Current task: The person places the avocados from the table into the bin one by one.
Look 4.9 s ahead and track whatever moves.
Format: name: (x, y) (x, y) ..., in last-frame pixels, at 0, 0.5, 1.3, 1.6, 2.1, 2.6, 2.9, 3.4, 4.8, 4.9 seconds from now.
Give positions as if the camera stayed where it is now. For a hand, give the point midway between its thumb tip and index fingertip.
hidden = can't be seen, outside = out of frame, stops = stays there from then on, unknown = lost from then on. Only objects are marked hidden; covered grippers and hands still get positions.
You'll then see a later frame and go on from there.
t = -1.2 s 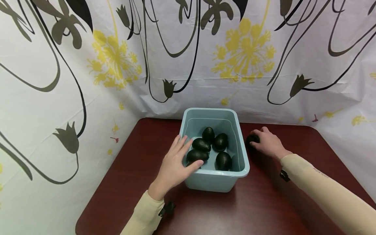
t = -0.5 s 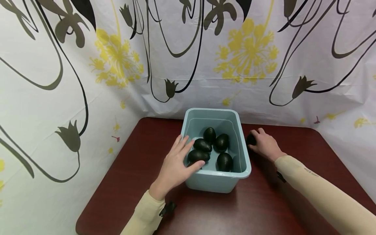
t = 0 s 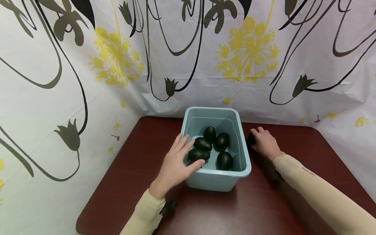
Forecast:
dark green avocado: (252, 138) (259, 138) (261, 142) (262, 144) (264, 145) (263, 145) (264, 144) (267, 140) (259, 128) (257, 128)
right hand: (255, 138) (260, 136) (264, 139) (264, 142) (267, 144) (267, 144) (269, 144) (272, 141) (267, 129) (266, 128)

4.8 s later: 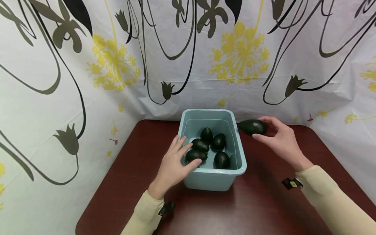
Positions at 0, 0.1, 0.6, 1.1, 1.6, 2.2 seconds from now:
dark green avocado: (253, 127) (251, 127) (241, 125) (230, 125) (222, 123) (216, 123)
right hand: (260, 128) (259, 127) (248, 125) (236, 125) (229, 124) (223, 125)

